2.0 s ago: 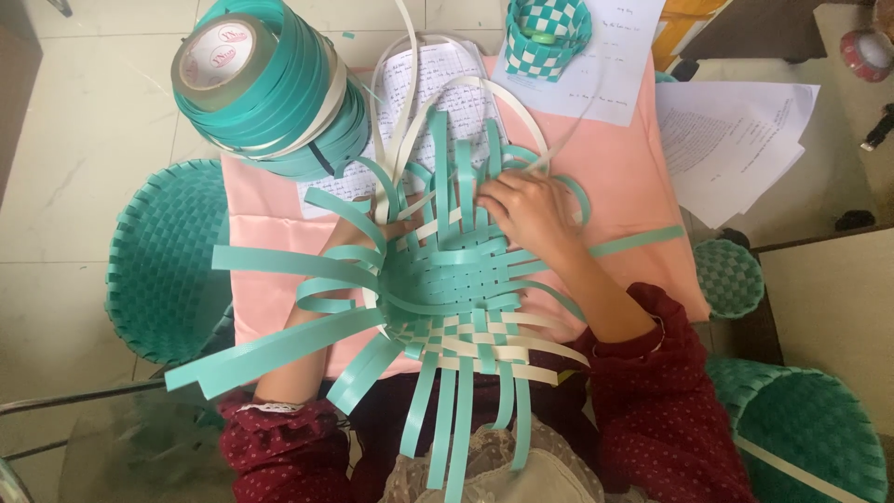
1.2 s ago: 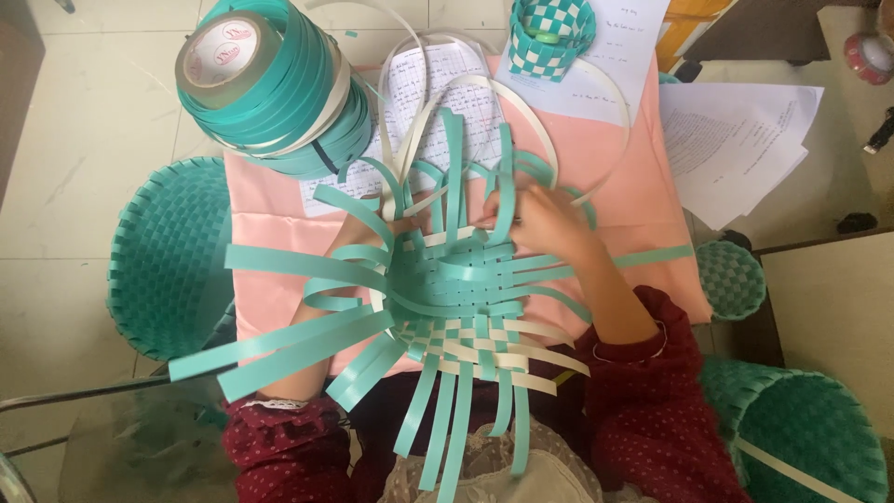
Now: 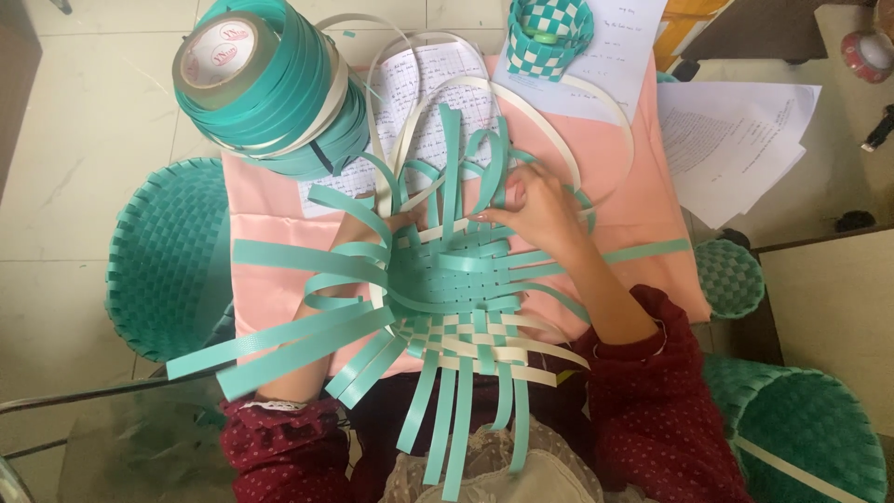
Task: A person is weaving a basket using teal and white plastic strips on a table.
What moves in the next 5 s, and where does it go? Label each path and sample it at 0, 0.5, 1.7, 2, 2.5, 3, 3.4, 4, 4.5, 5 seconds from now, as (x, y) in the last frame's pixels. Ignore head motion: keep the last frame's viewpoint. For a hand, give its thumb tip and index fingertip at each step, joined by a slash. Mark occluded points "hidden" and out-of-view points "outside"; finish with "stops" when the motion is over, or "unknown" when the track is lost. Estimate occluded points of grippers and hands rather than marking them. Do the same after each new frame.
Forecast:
right hand: (481, 221)/(510, 195) (478, 217)/(505, 190) (489, 233)/(507, 223) (482, 247)/(488, 245) (496, 202)/(504, 188) (494, 213)/(499, 209) (499, 208)/(513, 217) (506, 216)/(518, 227) (506, 218)/(524, 231) (500, 221)/(513, 226)

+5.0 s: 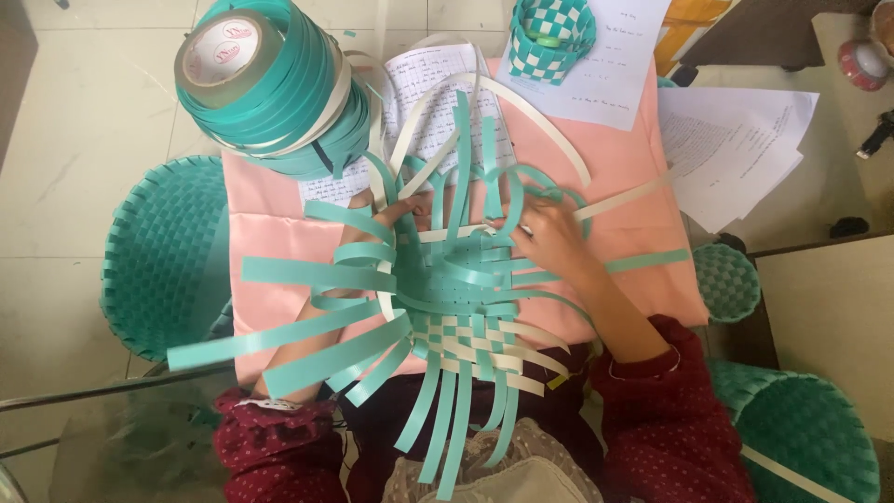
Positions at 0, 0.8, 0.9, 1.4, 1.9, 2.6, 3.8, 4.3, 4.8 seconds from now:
left hand: (432, 197)/(425, 193) (457, 221)/(439, 201) (450, 216)/(438, 198) (440, 209)/(429, 190) (434, 215)/(396, 187) (406, 216)/(396, 221) (404, 200)/(392, 215) (412, 206)/(397, 212) (417, 212)/(401, 217)
right hand: (499, 221)/(513, 226) (488, 221)/(499, 222) (491, 223)/(506, 226) (495, 219)/(516, 231) (495, 216)/(500, 215) (494, 214)/(496, 209) (576, 222)/(571, 212) (599, 241)/(611, 242) (609, 238)/(616, 204)

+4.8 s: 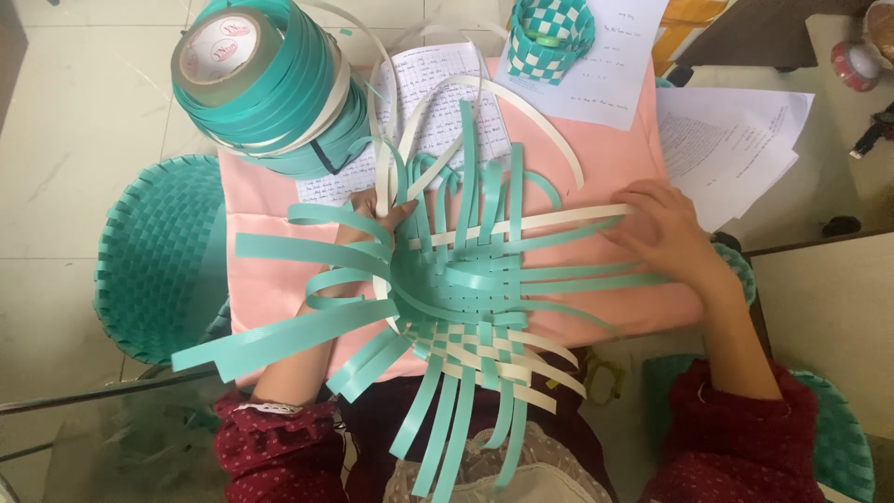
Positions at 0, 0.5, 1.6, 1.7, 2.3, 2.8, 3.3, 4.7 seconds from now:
left hand: (415, 212)/(399, 218) (412, 211)/(403, 209) (421, 206)/(413, 209) (419, 208)/(409, 210) (420, 202)/(407, 210) (419, 198)/(407, 200) (431, 208)/(419, 222) (434, 199)/(417, 210)
right hand: (606, 237)/(613, 204) (506, 168)/(505, 181) (440, 227)/(437, 208) (439, 228)/(434, 206) (447, 216)/(433, 195) (442, 219)/(429, 195) (454, 216)/(466, 214) (457, 199)/(467, 197)

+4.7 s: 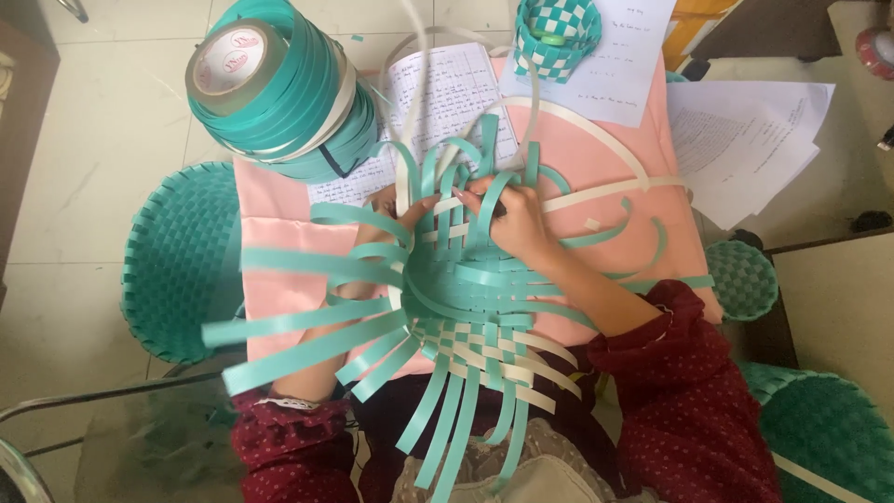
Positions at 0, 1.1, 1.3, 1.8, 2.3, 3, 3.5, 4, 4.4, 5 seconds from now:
left hand: (437, 198)/(421, 209) (459, 206)/(425, 196) (439, 217)/(430, 211) (455, 213)/(422, 204) (443, 223)/(406, 216) (408, 216)/(411, 212) (423, 220)/(421, 236) (435, 209)/(421, 235) (444, 211)/(426, 237) (433, 221)/(427, 231)
right hand: (460, 197)/(470, 195) (464, 224)/(478, 217) (466, 213)/(480, 206) (445, 235)/(441, 199) (447, 245)/(429, 226) (443, 255)/(425, 234) (447, 257)/(431, 235) (449, 247)/(432, 225) (451, 228)/(436, 199) (451, 237)/(449, 220)

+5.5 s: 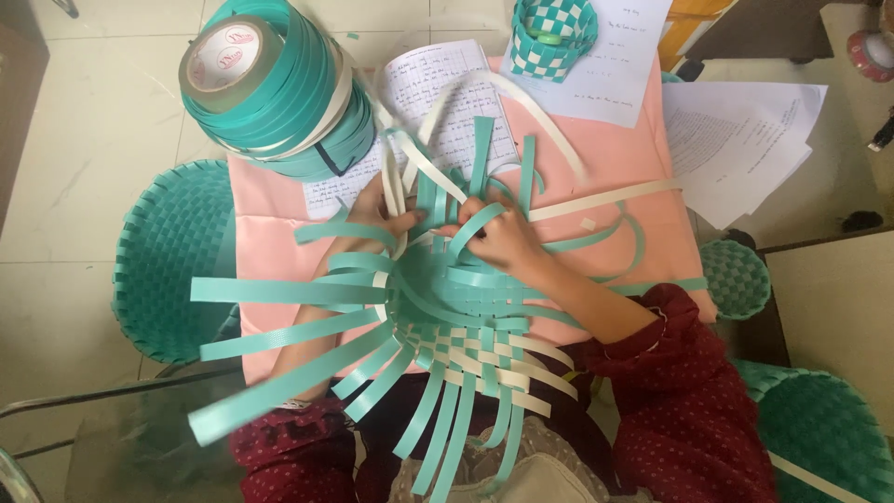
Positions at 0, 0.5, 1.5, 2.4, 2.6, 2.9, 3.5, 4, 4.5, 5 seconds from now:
left hand: (421, 220)/(413, 197) (445, 244)/(419, 236) (428, 237)/(409, 232) (424, 217)/(408, 219) (428, 223)/(412, 223) (430, 225)/(413, 224) (431, 224)/(413, 228) (429, 225)/(412, 224) (432, 226)/(420, 218) (449, 225)/(435, 219)
right hand: (438, 233)/(471, 224) (459, 225)/(479, 232) (447, 215)/(460, 190) (453, 227)/(447, 195) (449, 235)/(453, 222) (448, 233)/(435, 221) (450, 230)/(440, 199) (451, 235)/(440, 207) (448, 227)/(441, 209) (448, 217)/(443, 211)

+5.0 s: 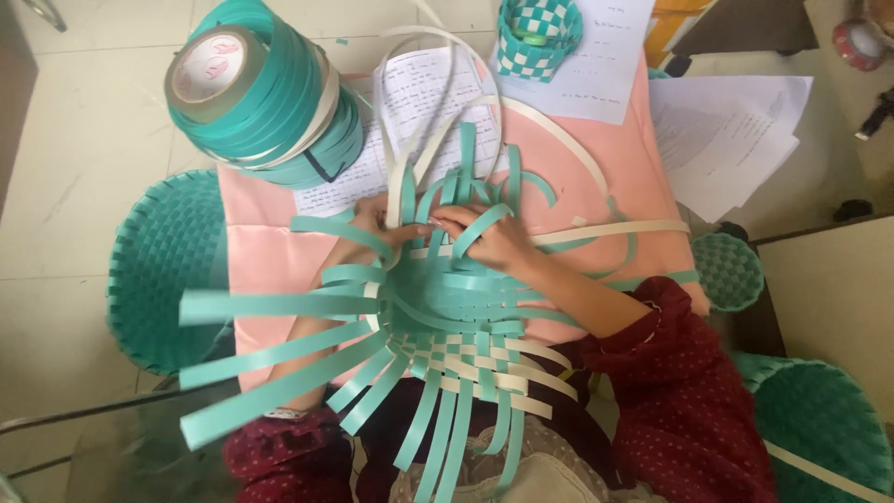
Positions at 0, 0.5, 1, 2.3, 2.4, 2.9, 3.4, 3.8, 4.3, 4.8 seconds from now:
left hand: (439, 227)/(425, 222) (435, 226)/(423, 222) (434, 226)/(425, 216) (421, 233)/(415, 222) (421, 234)/(415, 222) (423, 248)/(420, 231) (418, 250)/(415, 235) (422, 248)/(417, 234) (429, 241)/(419, 232) (434, 238)/(426, 224)
right hand: (438, 220)/(433, 214) (440, 223)/(434, 211) (441, 224)/(442, 220) (452, 234)/(467, 239) (451, 233)/(467, 239) (449, 234)/(454, 231) (462, 230)/(471, 232) (448, 242)/(448, 218) (445, 239)/(457, 199) (454, 227)/(468, 233)

